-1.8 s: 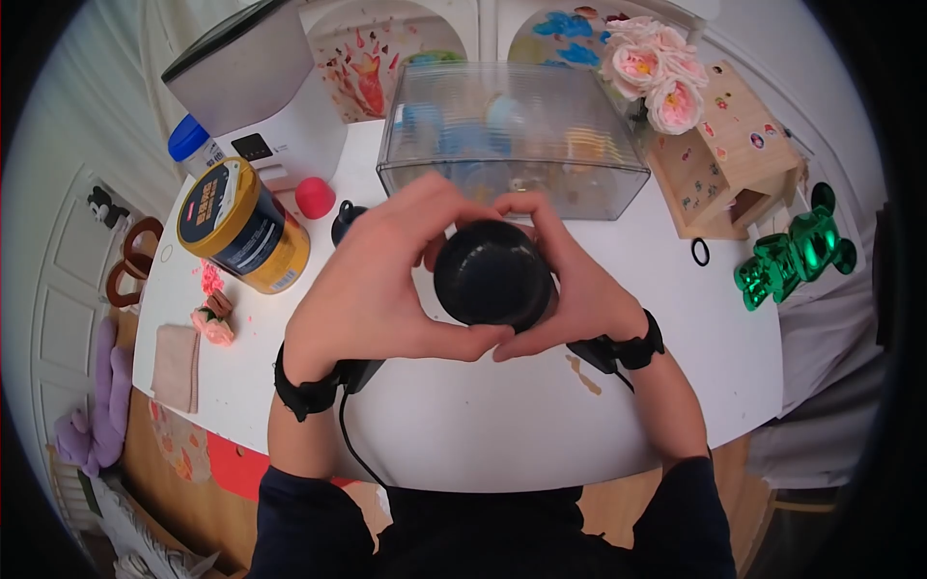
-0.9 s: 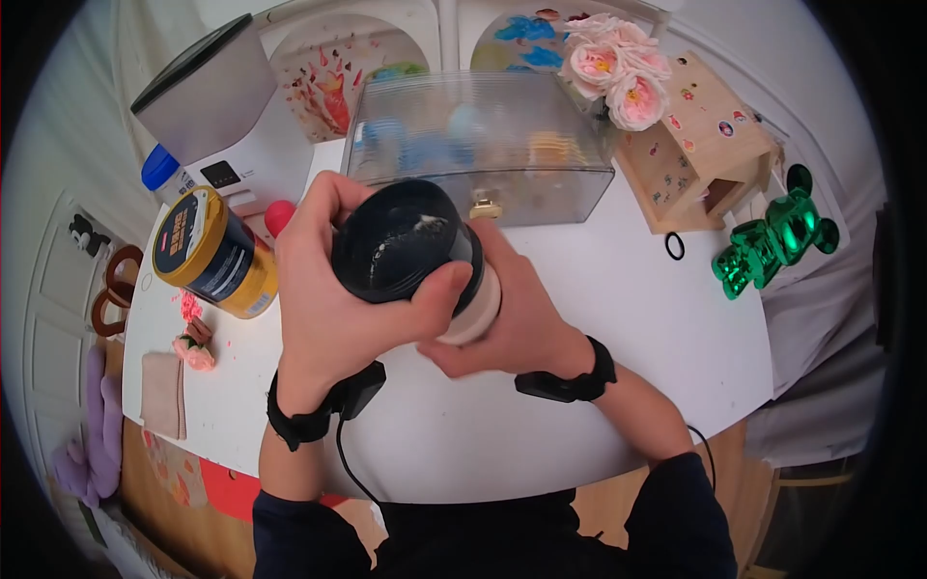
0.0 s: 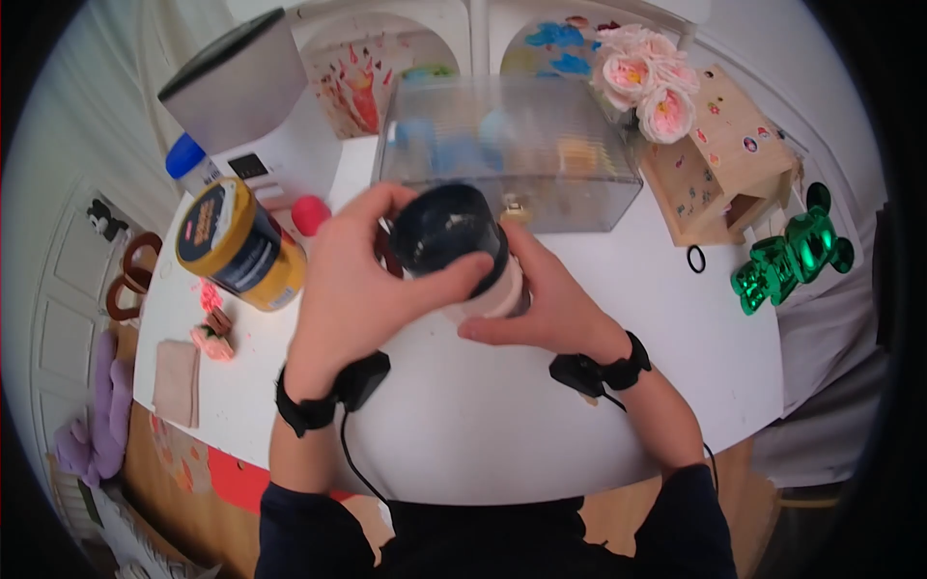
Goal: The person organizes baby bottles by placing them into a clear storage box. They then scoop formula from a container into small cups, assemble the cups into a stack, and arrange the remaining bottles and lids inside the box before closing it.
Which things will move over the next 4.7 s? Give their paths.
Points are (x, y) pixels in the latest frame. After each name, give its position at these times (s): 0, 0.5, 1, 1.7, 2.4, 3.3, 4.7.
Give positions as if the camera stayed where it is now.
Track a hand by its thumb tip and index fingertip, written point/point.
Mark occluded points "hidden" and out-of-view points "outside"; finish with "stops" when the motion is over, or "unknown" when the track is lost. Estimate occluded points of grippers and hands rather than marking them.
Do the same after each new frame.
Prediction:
black cup: (450, 239) (437, 236) (443, 258) (428, 261) hidden hidden (419, 286)
pink cup: (495, 291) (481, 286) (488, 301) (544, 234) (504, 277) (501, 240) (500, 260)
grey cup: (517, 304) (501, 307) hidden hidden hidden (547, 278) (544, 288)
left hand: (466, 269)/(429, 217) (456, 251)/(398, 239) (464, 277)/(396, 256) (445, 285)/(396, 241) (506, 326)/(499, 244) (518, 273)/(458, 250) (505, 320)/(500, 204)
right hand: (467, 336)/(476, 240) (456, 332)/(469, 221) (463, 345)/(482, 243) (518, 294)/(563, 220) (502, 333)/(505, 243) (501, 315)/(515, 210) (502, 316)/(515, 213)

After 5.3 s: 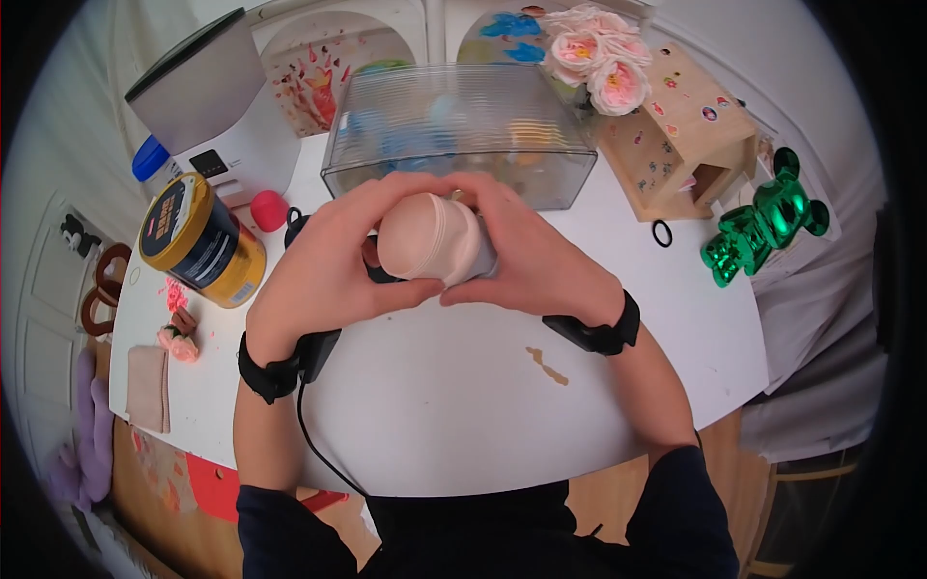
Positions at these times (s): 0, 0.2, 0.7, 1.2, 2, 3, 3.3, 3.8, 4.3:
pink cup: (429, 239) (408, 235) (455, 281) (458, 264) stops
grey cup: (485, 258) (471, 245) (523, 246) (515, 251) (516, 253) (526, 259) stops
small brown vase with two pink roses: (180, 336) (180, 336) (180, 336) (180, 336) (176, 342) (311, 268) (453, 213) (469, 183) (478, 172)
left hand: (428, 298)/(437, 185) (426, 265)/(396, 193) (446, 314)/(466, 253) (456, 297)/(453, 226) (172, 335)/(147, 339) (313, 303)/(290, 226) (438, 245)/(445, 170) (449, 240)/(438, 126) (436, 219)/(437, 182)
right hand: (448, 299)/(439, 184) (452, 291)/(444, 188) (526, 276)/(519, 205) (518, 285)/(510, 222) (526, 282)/(512, 220) (482, 293)/(479, 214) (495, 249)/(484, 189) (499, 218)/(494, 168) (511, 217)/(502, 156)

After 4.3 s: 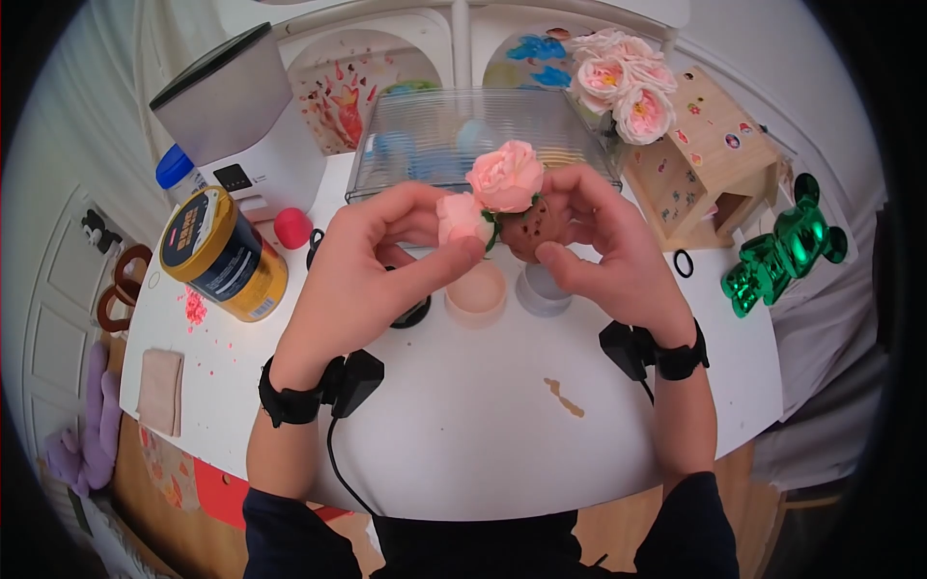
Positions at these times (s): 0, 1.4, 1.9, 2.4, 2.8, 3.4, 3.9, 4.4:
small brown vase with two pink roses: (504, 204) (504, 210) (502, 234) (509, 255) (515, 263) (518, 267) (517, 270) (497, 283)
left hand: (460, 252)/(462, 214) (467, 249)/(463, 206) (469, 270)/(475, 172) (476, 286)/(491, 186) (471, 302)/(511, 206) (452, 323)/(515, 230) (480, 292)/(519, 252) (477, 281)/(491, 250)
right hand: (535, 253)/(529, 190) (504, 260)/(510, 210) (513, 265)/(545, 209) (504, 284)/(519, 206) (508, 288)/(521, 212) (507, 288)/(528, 214) (502, 299)/(517, 227) (494, 311)/(491, 247)

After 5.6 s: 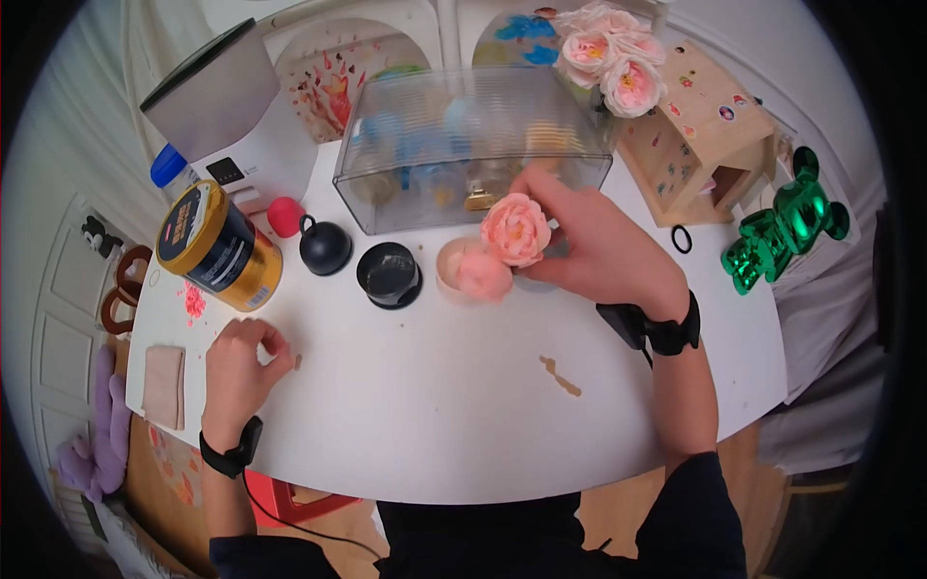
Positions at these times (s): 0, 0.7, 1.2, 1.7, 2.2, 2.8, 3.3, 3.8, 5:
small brown vase with two pink roses: (504, 246) (503, 247) (488, 197) (477, 207) (384, 181) (420, 203) (472, 220) (475, 213) (445, 239)
left hand: (281, 353)/(272, 348) (407, 331)/(397, 288) (447, 247)/(453, 179) (434, 273)/(434, 178) (348, 236)/(340, 171) (380, 253)/(377, 185) (441, 268)/(434, 193) (446, 265)/(437, 185) (444, 276)/(440, 210)
right hand: (515, 266)/(519, 211) (514, 277)/(518, 221) (481, 237)/(510, 187) (474, 246)/(503, 185) (543, 205)/(558, 174) (516, 224)/(538, 198) (475, 274)/(465, 213) (485, 275)/(472, 211) (472, 291)/(466, 225)

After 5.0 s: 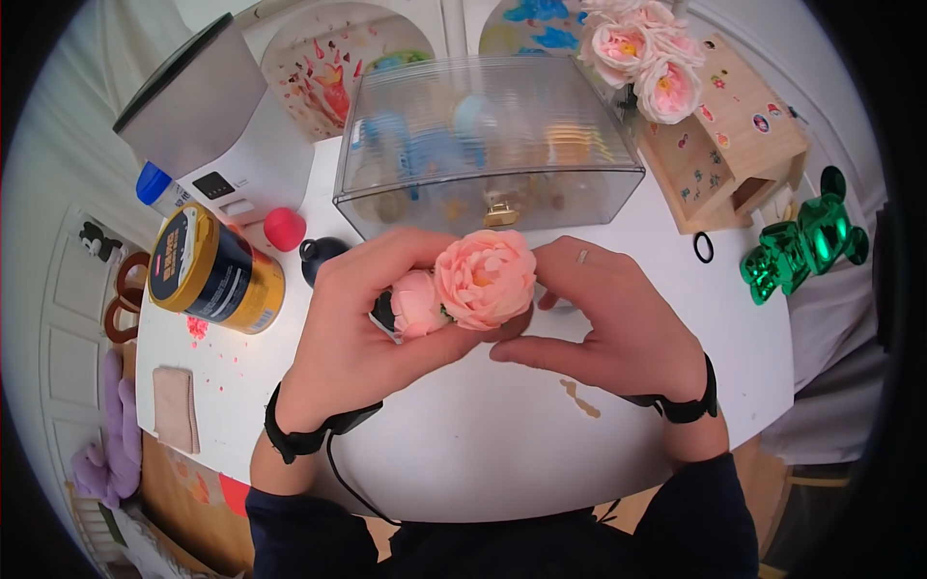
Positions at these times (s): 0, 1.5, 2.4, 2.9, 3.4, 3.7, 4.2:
small brown vase with two pink roses: (471, 289) (475, 112) (521, 110) (541, 112) stops
left hand: (471, 333)/(465, 258) (492, 76)/(483, 76) (498, 94)/(483, 109) (510, 84)/(498, 109) (481, 71)/(473, 61) (408, 285)/(407, 271) (474, 343)/(468, 270)
right hand: (503, 351)/(495, 275) (530, 311)/(534, 284) (538, 308)/(549, 281) (537, 307)/(548, 280) (546, 296)/(548, 271) (526, 303)/(527, 285) (513, 319)/(524, 322)

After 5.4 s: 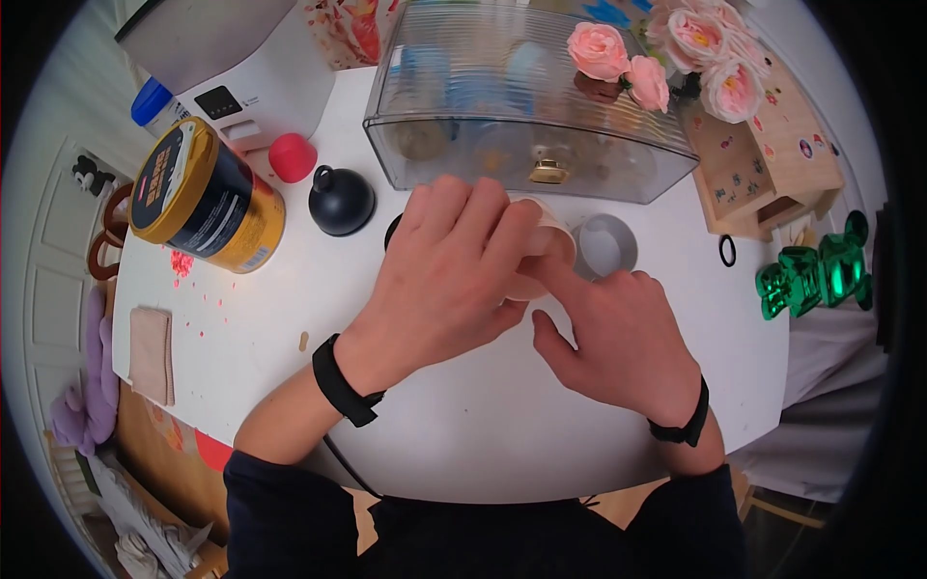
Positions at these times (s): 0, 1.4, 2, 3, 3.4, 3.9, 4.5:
pink cup: (540, 252) (543, 260) (528, 272) (524, 287) stops
gold and navy formula can: (207, 197) (207, 197) (207, 197) (207, 197) (207, 197) (214, 205) (260, 334)
left hand: (501, 293)/(533, 218) (502, 289)/(533, 224) (527, 304)/(530, 231) (274, 319)/(266, 316) (158, 268)/(140, 277) (211, 169)/(169, 137) (268, 364)/(187, 246)
right hand: (551, 318)/(544, 280) (547, 309)/(550, 289) (577, 280)/(588, 267) (600, 292)/(628, 284) (590, 308)/(625, 308) (564, 309)/(604, 317) (443, 405)/(463, 366)

